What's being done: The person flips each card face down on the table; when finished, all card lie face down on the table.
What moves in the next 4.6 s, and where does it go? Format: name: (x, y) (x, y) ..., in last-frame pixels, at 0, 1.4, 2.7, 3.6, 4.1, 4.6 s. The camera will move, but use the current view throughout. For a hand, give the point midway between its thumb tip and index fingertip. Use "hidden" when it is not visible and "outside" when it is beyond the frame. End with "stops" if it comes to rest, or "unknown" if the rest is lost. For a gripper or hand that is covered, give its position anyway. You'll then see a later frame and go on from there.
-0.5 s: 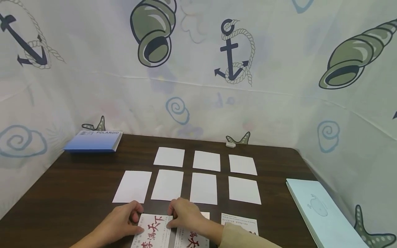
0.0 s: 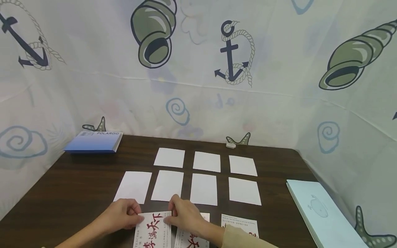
white card with red calligraphy on one side: (153, 231) (150, 226) (162, 225) stops
white card with red calligraphy on one side: (192, 236) (192, 236) (193, 231) (196, 227) (194, 226) (201, 222)
left hand: (136, 218) (137, 213) (141, 213) (181, 205) (188, 204) (187, 208)
right hand: (161, 216) (158, 224) (200, 217) (197, 213) (184, 224) (202, 216)

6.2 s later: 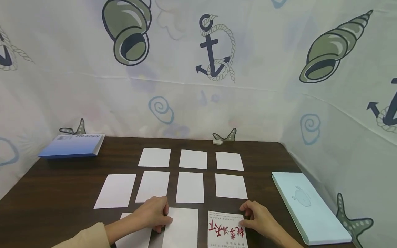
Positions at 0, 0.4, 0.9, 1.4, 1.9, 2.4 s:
white card with red calligraphy on one side: (227, 230) (227, 229) (229, 227) (229, 222) (228, 215) (228, 201)
left hand: (164, 217) (167, 216) (203, 208) (206, 206) (211, 201) (211, 203)
right hand: (233, 216) (238, 218) (238, 213) (226, 213) (213, 217) (231, 198)

